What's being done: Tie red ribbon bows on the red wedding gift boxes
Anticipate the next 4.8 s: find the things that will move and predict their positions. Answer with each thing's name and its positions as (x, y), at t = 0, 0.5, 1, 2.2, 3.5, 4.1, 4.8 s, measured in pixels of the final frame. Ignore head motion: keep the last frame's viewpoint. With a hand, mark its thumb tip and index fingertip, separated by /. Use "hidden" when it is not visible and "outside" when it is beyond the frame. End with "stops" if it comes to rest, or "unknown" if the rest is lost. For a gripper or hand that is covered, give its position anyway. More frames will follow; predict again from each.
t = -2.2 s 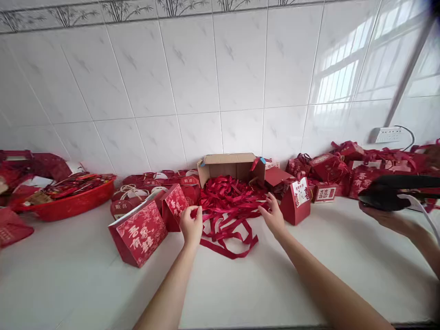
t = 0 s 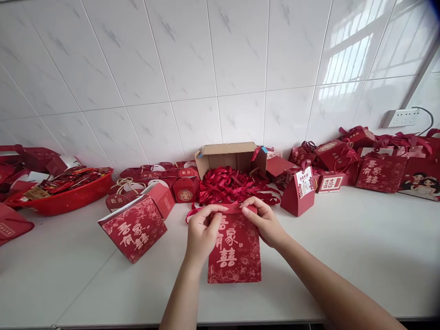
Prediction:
red floral wedding gift box with gold characters: (234, 246) (228, 260) (230, 262) (230, 262) (243, 242) (244, 260) (213, 236)
red satin ribbon: hidden hidden hidden (259, 187) (243, 214) (233, 222) (239, 220)
left hand: (220, 213)/(226, 213) (222, 231)/(222, 226) (224, 238)/(223, 245) (223, 239)/(222, 245) (228, 245)/(227, 247) (229, 253)/(231, 256) (201, 210)/(201, 213)
right hand: (244, 211)/(244, 210) (229, 232)/(229, 228) (223, 200)/(219, 200) (260, 160)/(262, 162) (253, 210)/(254, 207) (231, 224)/(231, 225) (225, 208)/(222, 209)

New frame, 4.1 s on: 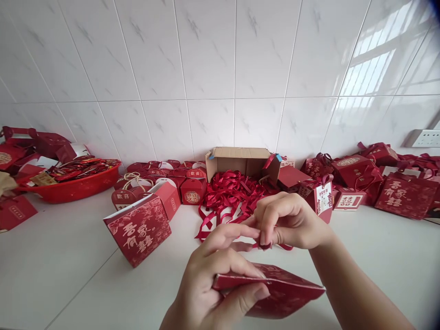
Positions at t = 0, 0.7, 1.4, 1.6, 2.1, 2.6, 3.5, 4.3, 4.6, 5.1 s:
red floral wedding gift box with gold characters: (275, 291) (229, 252) (231, 249) (231, 248) (231, 246) (236, 240) (225, 265) (230, 262) (233, 263) (240, 259)
red satin ribbon: (268, 244) (272, 241) (258, 235) (259, 233) (260, 233) (273, 248) (199, 243) (218, 259) (221, 256) (222, 255)
left hand: (264, 284)/(266, 288) (221, 221)/(220, 223) (221, 226)/(224, 228) (221, 226)/(223, 228) (222, 230)/(225, 228) (247, 234)/(207, 205) (189, 229)/(167, 210) (230, 239)/(233, 240) stops
right hand: (265, 246)/(268, 249) (254, 224)/(251, 225) (237, 226)/(228, 230) (235, 226)/(229, 229) (237, 229)/(234, 226) (232, 214)/(249, 218) (241, 268)/(254, 270) (248, 262)/(255, 268) (248, 263)/(263, 267) (250, 253)/(262, 255)

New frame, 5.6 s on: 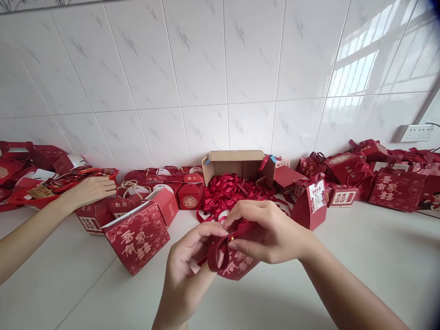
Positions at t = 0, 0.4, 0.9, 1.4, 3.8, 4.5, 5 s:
red floral wedding gift box with gold characters: (239, 255) (235, 245) (236, 248) (234, 243) (338, 210) stops
red floral wedding gift box with gold characters: (138, 237) (138, 237) (138, 237) (138, 237) hidden (241, 247) (236, 255)
red satin ribbon: (218, 254) (220, 248) (217, 238) (217, 230) hidden hidden hidden
left hand: (225, 253)/(227, 239) (222, 243)/(225, 233) (224, 239)/(221, 221) (223, 232)/(213, 218) unknown
right hand: (234, 249)/(226, 232) (236, 242)/(230, 232) (234, 238)/(237, 231) (231, 230)/(237, 224) (345, 285)/(338, 271) (252, 231)/(251, 222) (249, 238)/(250, 222)

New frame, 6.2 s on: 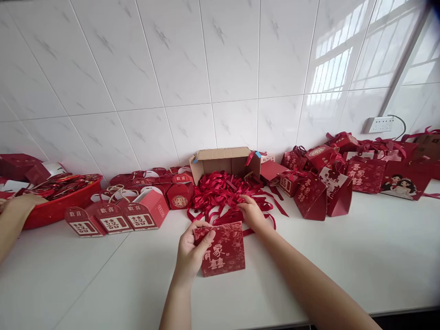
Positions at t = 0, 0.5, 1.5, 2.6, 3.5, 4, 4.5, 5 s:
red floral wedding gift box with gold characters: (222, 249) (232, 262) (237, 265) (220, 239) (224, 245) (225, 245) (230, 239) (234, 230)
red satin ribbon: (240, 203) (244, 196) (239, 235) (258, 220) (243, 247) (245, 247) (251, 264) (228, 271)
left hand: (215, 229)/(209, 229) (224, 239)/(221, 238) (229, 247)/(230, 247) (211, 226)/(209, 224) (219, 228)/(219, 224) (220, 230)/(220, 225) (233, 232)/(205, 215) (223, 241)/(225, 236)
right hand: (239, 206)/(234, 207) (253, 196)/(248, 193) (240, 228)/(242, 228) (257, 206)/(259, 203) (229, 226)/(223, 234) (229, 223)/(228, 224) (228, 220)/(234, 222) (236, 210)/(243, 213)

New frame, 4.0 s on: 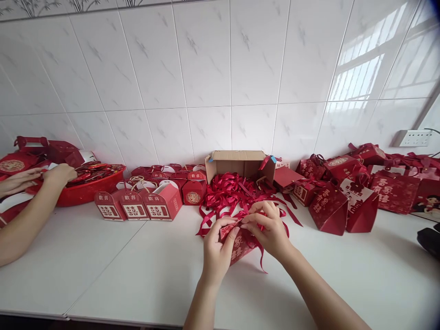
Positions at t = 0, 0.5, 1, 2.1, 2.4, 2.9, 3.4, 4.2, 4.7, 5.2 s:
red floral wedding gift box with gold characters: (240, 242) (245, 238) (248, 230) (252, 220) (242, 230) (233, 235) (232, 235) (234, 231) stops
red satin ribbon: (260, 247) (265, 265) (240, 269) (239, 261) (233, 252) (218, 246) (223, 249) (230, 251) stops
left hand: (235, 227)/(235, 223) (247, 231)/(221, 211) (235, 239)/(238, 234) (240, 230)/(239, 233) (210, 221)/(208, 221) (210, 231)/(221, 224) (217, 245)/(236, 241) (226, 234)/(232, 235) (230, 236)/(235, 231) (230, 232)/(234, 228)
right hand: (245, 221)/(243, 222) (244, 219)/(249, 221) (252, 210)/(258, 214) (261, 210)/(266, 212) (248, 226)/(254, 228) (238, 242)/(239, 244) (238, 239)/(240, 241) (238, 238)/(239, 240) (237, 237)/(239, 240) (238, 239)/(237, 243)

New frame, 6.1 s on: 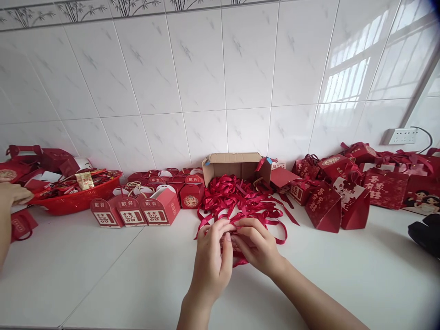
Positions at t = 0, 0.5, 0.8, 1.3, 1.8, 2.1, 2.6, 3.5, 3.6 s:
red floral wedding gift box with gold characters: (235, 240) (233, 231) (231, 233) (230, 235) (230, 241) (239, 243) (234, 245) (237, 243) (238, 243)
left hand: (226, 237)/(230, 223) (226, 231)/(219, 221) (226, 231)/(216, 219) (226, 239)/(225, 227) (230, 241)/(231, 236) (227, 242)/(231, 239) (222, 244)/(230, 245) (228, 240)/(222, 220) (229, 241)/(223, 220)
right hand: (239, 236)/(236, 236) (234, 239)/(232, 242) (235, 238)/(231, 241) (236, 239)/(234, 242) (237, 238)/(235, 240) (234, 239)/(237, 232) (235, 246)/(228, 242) (240, 238)/(236, 237) (243, 235)/(239, 236)

